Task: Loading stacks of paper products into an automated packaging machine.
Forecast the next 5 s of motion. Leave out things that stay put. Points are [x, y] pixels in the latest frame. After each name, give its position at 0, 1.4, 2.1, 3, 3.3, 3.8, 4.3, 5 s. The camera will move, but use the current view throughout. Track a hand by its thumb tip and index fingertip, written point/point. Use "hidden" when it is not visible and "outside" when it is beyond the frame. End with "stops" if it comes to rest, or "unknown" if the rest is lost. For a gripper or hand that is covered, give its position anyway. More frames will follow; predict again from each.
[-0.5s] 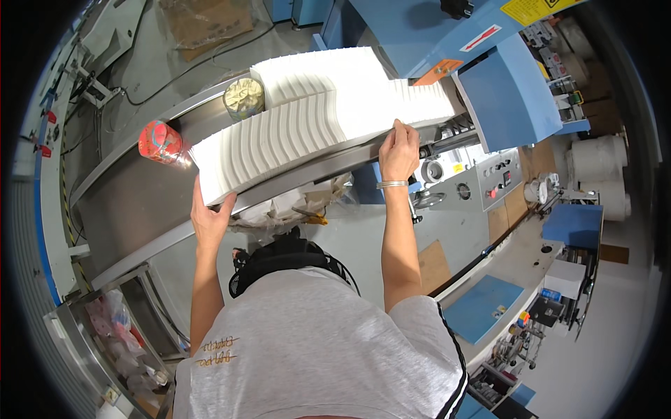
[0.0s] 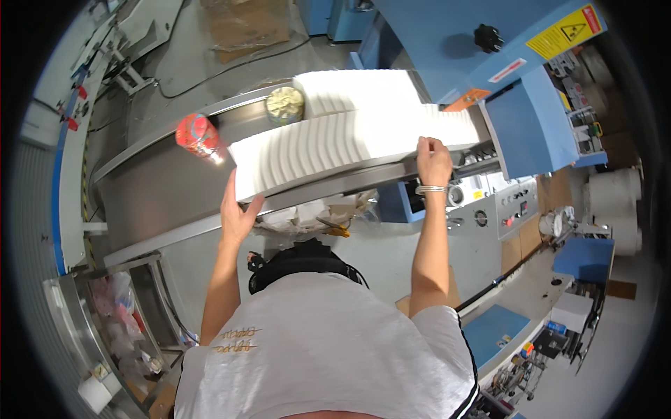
long stack of white paper napkins: [323, 148] [198, 176] [207, 172] [207, 171] [199, 177] [163, 202] [158, 204] [163, 189]
red can: [201, 138] [201, 138] [202, 108] [393, 138] stops
left hand: [259, 195]/[236, 169] [147, 206]/[146, 198] [157, 203]/[155, 191] [140, 204]/[141, 198] [141, 203]/[145, 197] [112, 217]/[117, 210] [118, 218]/[125, 206] [124, 204]/[131, 192]
right hand: [423, 139]/[428, 141] [259, 159]/[290, 138] [194, 129]/[216, 78] [298, 112]/[318, 130] [260, 134]/[284, 131] [222, 166]/[239, 169] [208, 188]/[227, 174] [178, 194]/[227, 157]

